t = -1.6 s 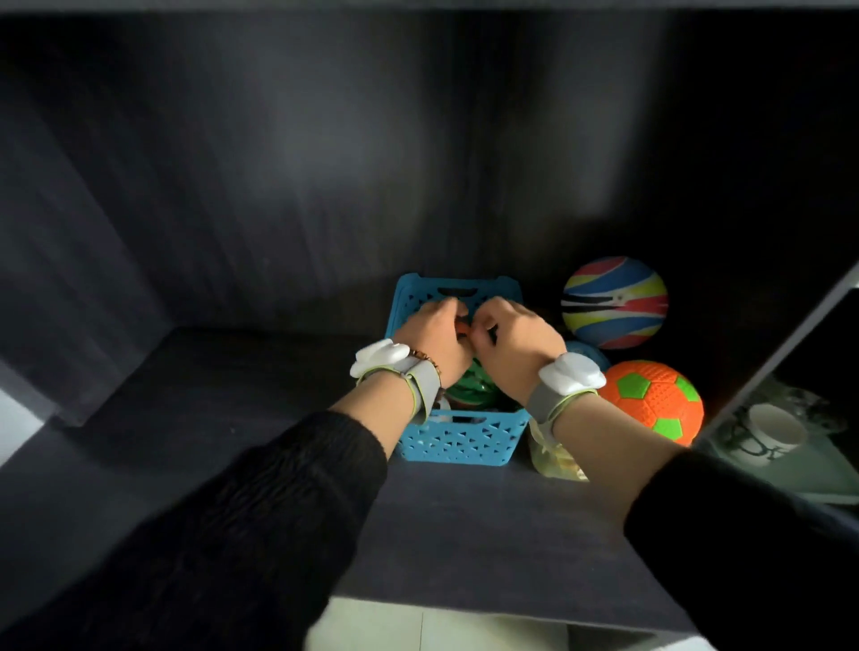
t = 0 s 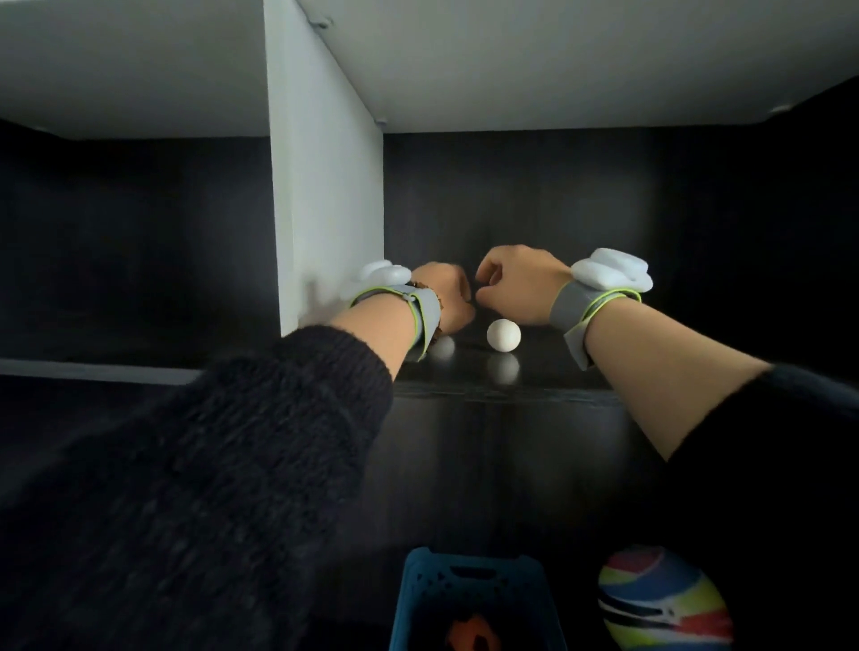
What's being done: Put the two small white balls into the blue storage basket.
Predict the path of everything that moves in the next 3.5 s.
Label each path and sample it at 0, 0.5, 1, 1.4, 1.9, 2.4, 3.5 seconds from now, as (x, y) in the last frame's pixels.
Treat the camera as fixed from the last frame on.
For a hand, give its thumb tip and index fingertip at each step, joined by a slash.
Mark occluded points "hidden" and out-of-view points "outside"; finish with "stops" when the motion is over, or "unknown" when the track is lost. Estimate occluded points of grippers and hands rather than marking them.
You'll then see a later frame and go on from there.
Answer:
small white ball: (503, 334) (503, 339) (507, 309) (538, 314) (578, 507) outside hidden
right hand: (475, 290)/(476, 283) (475, 322)/(480, 318) (484, 321)/(486, 301) (517, 342)/(509, 299) (548, 527)/(535, 475) outside outside

